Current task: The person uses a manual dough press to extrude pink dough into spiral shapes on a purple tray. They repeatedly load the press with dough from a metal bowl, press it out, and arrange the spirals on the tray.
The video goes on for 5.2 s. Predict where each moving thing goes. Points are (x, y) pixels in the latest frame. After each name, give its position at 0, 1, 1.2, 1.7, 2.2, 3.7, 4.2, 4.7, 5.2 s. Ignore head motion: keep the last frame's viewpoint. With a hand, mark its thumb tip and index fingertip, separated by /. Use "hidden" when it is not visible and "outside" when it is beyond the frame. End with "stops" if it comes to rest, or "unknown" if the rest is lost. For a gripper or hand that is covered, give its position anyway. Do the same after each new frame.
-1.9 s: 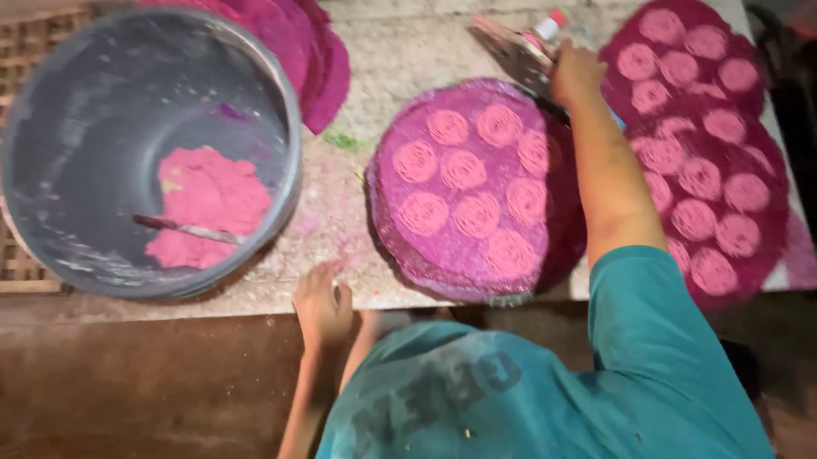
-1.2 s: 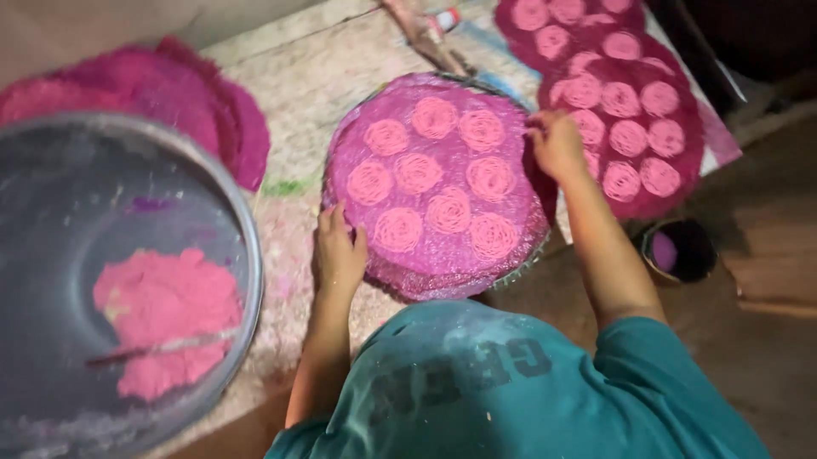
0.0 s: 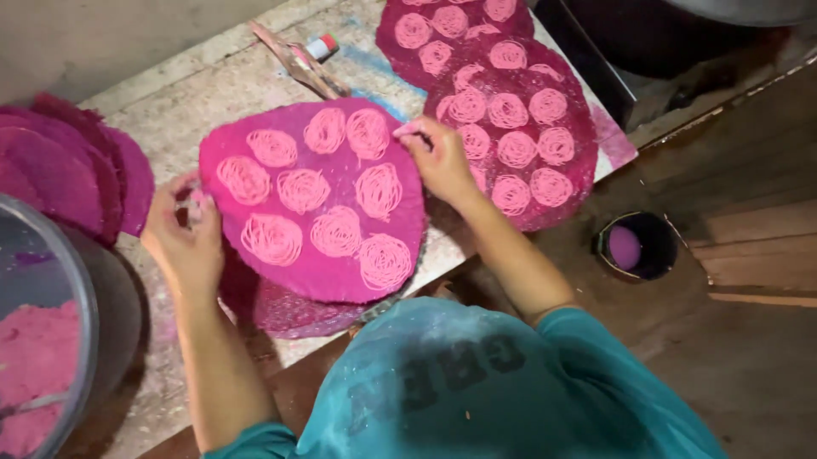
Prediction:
wooden hand dough press: (301, 62) (301, 62) (301, 62) (301, 62) (301, 83) outside outside outside outside
purple round mat with pink spirals: (315, 198) (510, 126) (512, 132) outside stops
left hand: (210, 198)/(201, 179) (422, 87)/(422, 57) (382, 131)/(378, 107) (293, 240)/(284, 223) (216, 384)/(202, 366) outside outside outside outside
right hand: (405, 139)/(400, 136) (597, 160)/(594, 163) (594, 149)/(597, 154) (569, 141)/(584, 124) (297, 105)/(311, 72) (58, 410)/(33, 403) outside outside outside

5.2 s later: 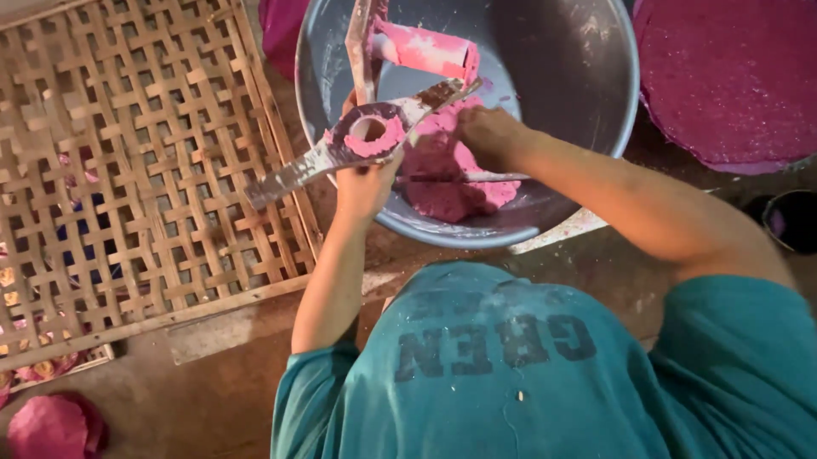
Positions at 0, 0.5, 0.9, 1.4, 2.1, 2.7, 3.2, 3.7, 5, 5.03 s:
wooden hand dough press: (373, 121) (372, 116) (373, 110) (368, 113) (414, 142) (421, 132) (417, 134) (409, 120) (434, 138) (434, 137)
dough-smeared knife: (462, 177) hidden hidden hidden (553, 125) (511, 135) (556, 141) (523, 123) (538, 143) (539, 143)
lump of pink dough: (457, 168) (456, 159) (465, 160) (465, 140) (476, 181) (473, 207) (468, 214) stops
left hand: (398, 145)/(377, 112) (405, 141)/(372, 97) (405, 140)/(368, 90) (403, 137)/(361, 88) (446, 161)/(431, 88) (436, 154)/(435, 117) (446, 158)/(432, 89) (436, 151)/(407, 62) (460, 161)/(455, 110) (462, 160)/(459, 109)
right hand: (476, 153)/(459, 147) (487, 142)/(479, 136) (443, 100)/(434, 96) (461, 178)/(459, 165) (590, 145)/(569, 126) (553, 170)/(531, 147) (534, 172)/(516, 147) (605, 152)/(560, 130) (517, 168)/(498, 144) (506, 169)/(491, 148)

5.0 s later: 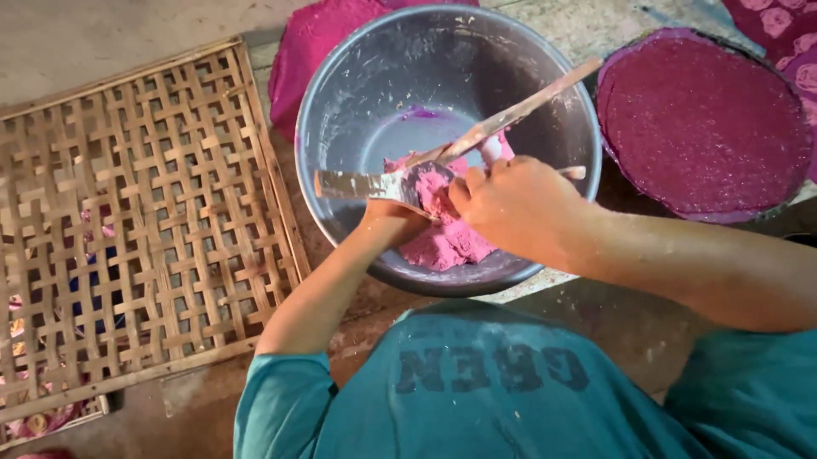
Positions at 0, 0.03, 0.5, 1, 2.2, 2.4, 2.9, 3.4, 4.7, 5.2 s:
wooden hand dough press: (421, 176) (421, 175) (419, 162) (391, 120) outside outside outside (783, 144) (766, 144) (764, 141)
dough-smeared knife: (511, 182) (511, 182) (517, 175) (451, 192) (459, 211) stops
lump of pink dough: (447, 232) (447, 232) (447, 232) (440, 222) (471, 188) stops
left hand: (445, 199)/(439, 156) (447, 199)/(443, 155) (444, 176)/(434, 117) (345, 126)/(351, 94) (766, 223)/(778, 192) (768, 197)/(782, 161) (740, 92)/(788, 50) (698, 85)/(717, 74) (674, 85)/(699, 93) (646, 173)/(661, 149)
right hand: (490, 197)/(474, 179) (480, 197)/(467, 181) (494, 193)/(479, 176) (459, 207)/(454, 177) outside outside outside outside/(796, 206) outside/(807, 198) outside/(780, 189)

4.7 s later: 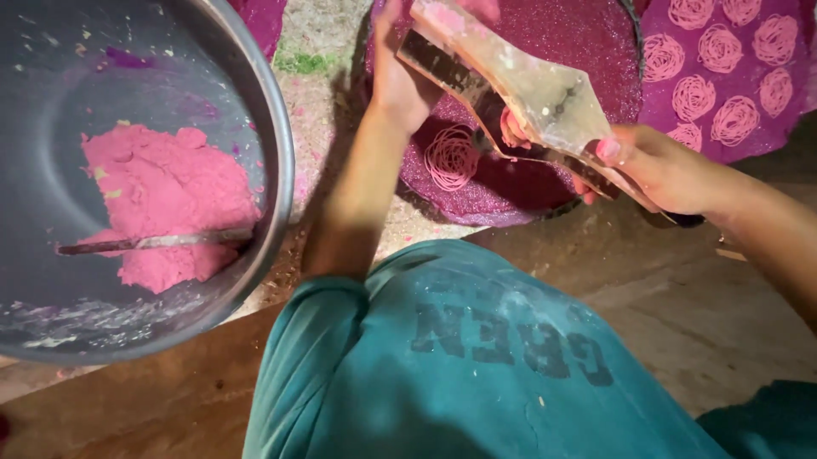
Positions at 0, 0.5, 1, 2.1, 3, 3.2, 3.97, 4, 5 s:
wooden hand dough press: (526, 108) (540, 94) (623, 90) (493, 44) (475, 3) (455, 16) (462, 10) (465, 10) outside
left hand: (410, 13)/(454, 22) (423, 137)/(437, 102) (451, 95)/(464, 90) outside outside outside (413, 35)/(432, 21) (414, 45)/(427, 19) outside
right hand: (601, 143)/(574, 179) (599, 138)/(563, 155) (689, 154)/(607, 129) (564, 64)/(542, 118) (541, 19)/(552, 80) (524, 30)/(532, 91) (526, 34)/(534, 66) (526, 35)/(534, 66) outside/(542, 53)

